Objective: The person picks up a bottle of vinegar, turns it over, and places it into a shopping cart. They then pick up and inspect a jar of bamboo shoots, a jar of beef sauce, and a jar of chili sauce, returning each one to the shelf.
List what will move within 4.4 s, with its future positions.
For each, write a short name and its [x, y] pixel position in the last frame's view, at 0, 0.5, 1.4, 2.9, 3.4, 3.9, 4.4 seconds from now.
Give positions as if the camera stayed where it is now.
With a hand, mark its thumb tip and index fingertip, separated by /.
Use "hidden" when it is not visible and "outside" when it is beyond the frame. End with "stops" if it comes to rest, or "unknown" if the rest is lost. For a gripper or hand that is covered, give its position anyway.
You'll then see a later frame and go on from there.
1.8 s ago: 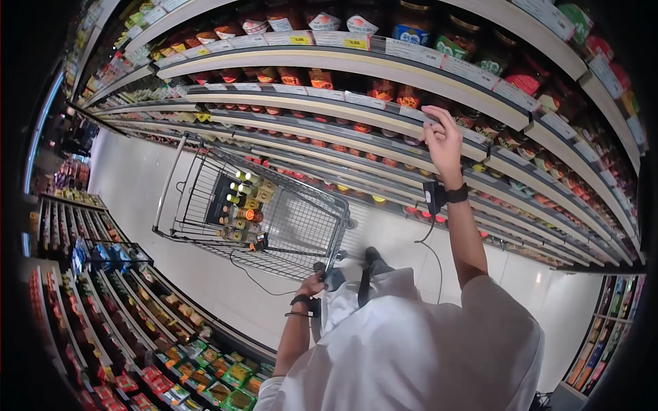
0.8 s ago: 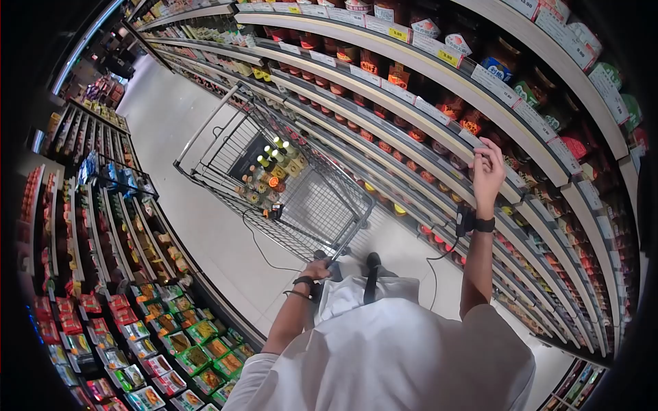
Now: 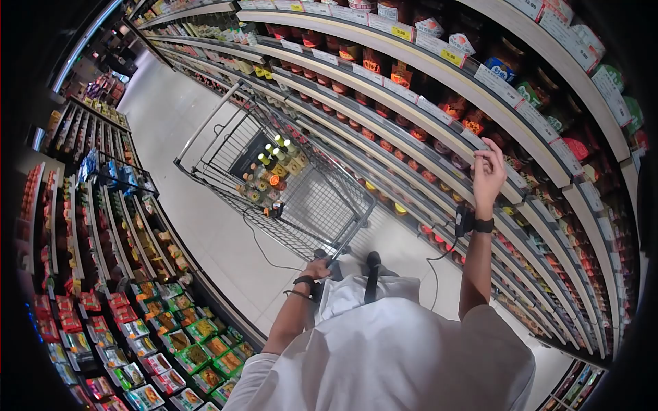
red-labeled sauce jar with orange patterned lid: [474, 122] [474, 122] [474, 122] [363, 223] [271, 227] [245, 227] [240, 226]
metal wire shopping cart: [286, 183] [288, 187] [288, 184] [273, 171] stops
left hand: [331, 273]/[331, 260] [330, 273]/[330, 257] [328, 273]/[329, 257] [351, 247]/[330, 192] [276, 259]/[252, 201] [251, 251]/[223, 195] [243, 252]/[213, 195]
right hand: [480, 155]/[477, 152] [481, 155]/[477, 154] [486, 149]/[493, 139] [365, 212]/[370, 189] [263, 267]/[277, 191] [241, 263]/[238, 194] [237, 260]/[232, 189]

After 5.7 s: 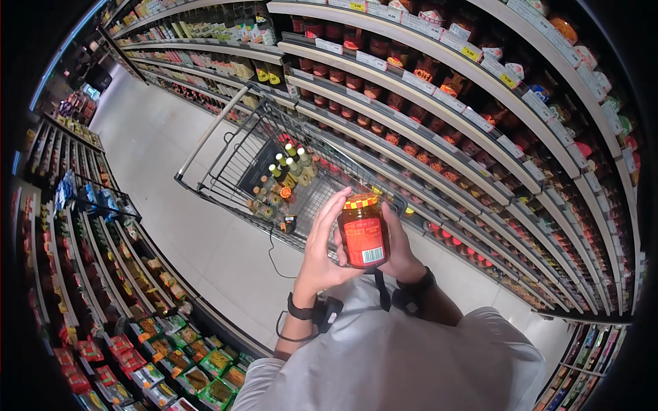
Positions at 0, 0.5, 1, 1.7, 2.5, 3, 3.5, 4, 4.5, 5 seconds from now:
red-labeled sauce jar with orange patterned lid: [363, 231] [362, 231] [360, 232] [360, 219] [358, 226] [320, 204] [307, 196] [300, 197] stops
metal wire shopping cart: [292, 180] [292, 180] [292, 180] [292, 180] [292, 180] [288, 190] [286, 195] [286, 192] [295, 186] [310, 198]
left hand: [372, 263]/[344, 198] [371, 262]/[343, 196] [368, 262]/[342, 198] [364, 251]/[327, 193] [351, 237]/[338, 212] [330, 249]/[326, 247] [331, 249]/[328, 248] [330, 247]/[327, 246] [335, 257]/[330, 254] [343, 275]/[332, 265]
right hand: [387, 200]/[342, 209] [384, 202]/[343, 209] [381, 203]/[342, 208] [363, 235]/[364, 194] [343, 236]/[349, 208] [310, 203]/[312, 189] [299, 196]/[299, 183] [302, 196]/[304, 186] [385, 231]/[383, 228] [389, 250]/[385, 244]

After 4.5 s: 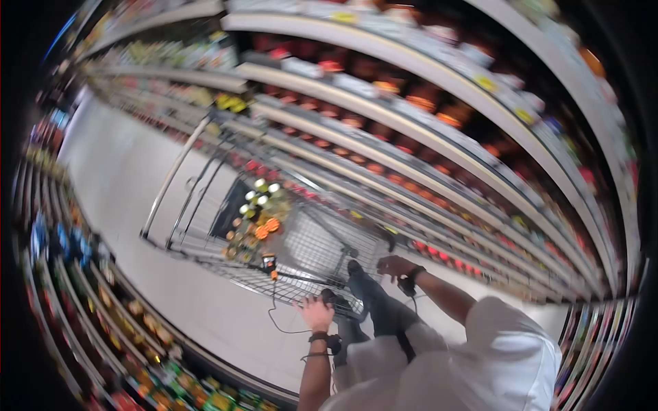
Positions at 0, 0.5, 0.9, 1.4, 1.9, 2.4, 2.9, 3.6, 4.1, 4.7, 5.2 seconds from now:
beef sauce jar with black lid and tan label: hidden [547, 193] [547, 193] [547, 193] [547, 193] [547, 193] [547, 193] [547, 193] [549, 195] [554, 202] [561, 224]
metal wire shopping cart: [272, 228] [299, 243] [304, 243] [307, 244] [308, 246] [315, 252] [340, 268] [350, 284] [353, 284] [352, 281] [352, 287]
left hand: [328, 304]/[322, 301] [338, 320]/[325, 309] [345, 319]/[321, 305] [344, 317]/[324, 309] [346, 319]/[329, 316] [351, 331]/[336, 324] [374, 344]/[356, 335] [388, 355]/[383, 353] [385, 354]/[385, 350] [384, 353]/[383, 347] [403, 331]/[397, 327]
right hand: [379, 271]/[375, 267] [383, 288]/[379, 281] [384, 287]/[377, 280] [390, 283]/[382, 279] [391, 281]/[386, 278] [398, 289]/[394, 288] [415, 300]/[411, 299] [561, 214]/[569, 203] [553, 200]/[556, 203] [554, 211]/[563, 204] [559, 238]/[567, 235]

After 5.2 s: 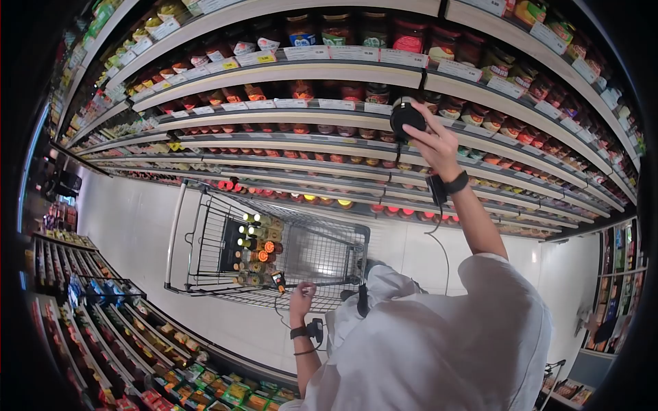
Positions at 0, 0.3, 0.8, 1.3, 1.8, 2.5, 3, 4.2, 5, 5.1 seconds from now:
beef sauce jar with black lid and tan label: [406, 120] [359, 182] [296, 285] [294, 292] [297, 281] [301, 277] stops
left hand: [314, 287]/[311, 284] [304, 264]/[301, 253] [330, 310]/[256, 261] [329, 318]/[252, 270] [322, 291]/[258, 265] [321, 294]/[260, 267] [324, 294]/[258, 265] [324, 296]/[263, 264] [322, 291]/[263, 263] [321, 289]/[263, 263]
right hand: [414, 137]/[406, 126] [373, 195]/[371, 168] [285, 265]/[273, 254] [283, 260]/[272, 264] [286, 250]/[271, 251] [294, 238]/[274, 252] unknown

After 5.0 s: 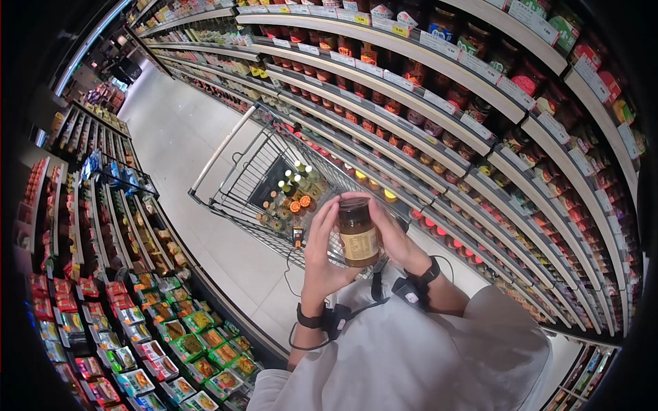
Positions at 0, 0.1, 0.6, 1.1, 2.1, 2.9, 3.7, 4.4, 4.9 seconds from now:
beef sauce jar with black lid and tan label: [358, 233] [358, 233] [364, 238] [360, 233] [367, 232] [348, 220] [329, 180] [333, 182] [348, 197]
metal wire shopping cart: [300, 200] [300, 200] [300, 200] [300, 200] [300, 200] [300, 200] [309, 201] [322, 197] [325, 199]
left hand: [372, 256]/[338, 203] [371, 254]/[338, 203] [375, 260]/[337, 205] [368, 255]/[336, 203] [378, 266]/[338, 203] [357, 236]/[339, 223] [334, 199]/[321, 188] [333, 198]/[322, 185] [332, 204]/[322, 193]
right hand: [374, 198]/[346, 201] [369, 201]/[347, 200] [380, 198]/[336, 221] [369, 204]/[345, 207] [381, 197]/[344, 210] [384, 197]/[388, 189] [402, 218]/[401, 222] [402, 217]/[403, 219] [403, 216]/[405, 217]

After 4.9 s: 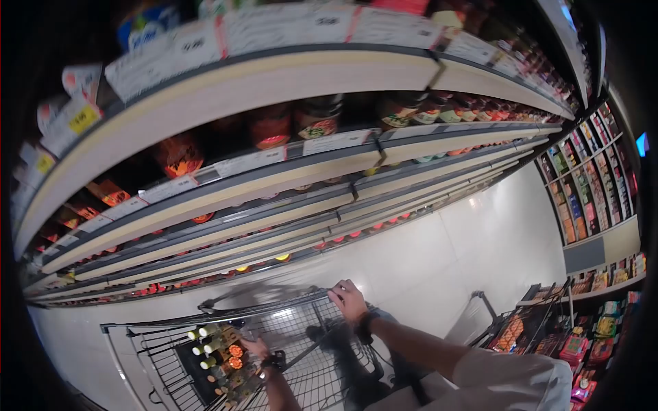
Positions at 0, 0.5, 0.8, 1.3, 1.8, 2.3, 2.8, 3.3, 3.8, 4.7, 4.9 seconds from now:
metal wire shopping cart: [252, 358] [272, 370] [273, 367] [273, 368] [290, 375] [309, 368] [324, 353] [337, 330] [342, 324] [334, 327] [336, 329]
left hand: [256, 333]/[236, 333] [326, 403]/[307, 404] [353, 398]/[335, 399] [363, 400]/[345, 398] [364, 401]/[338, 405] [390, 392]/[367, 393] [406, 379]/[381, 382] [406, 365]/[382, 369] [401, 368]/[370, 371] [398, 369]/[377, 371] [399, 369]/[377, 372]
right hand: [330, 294]/[333, 292] [361, 320]/[352, 303] [362, 299]/[344, 307] [383, 328]/[369, 328] [403, 322]/[383, 321] [420, 319]/[403, 311] [434, 307]/[419, 300] [442, 291]/[432, 286] [440, 286]/[433, 281] [492, 194]/[486, 191] [561, 120]/[556, 110]

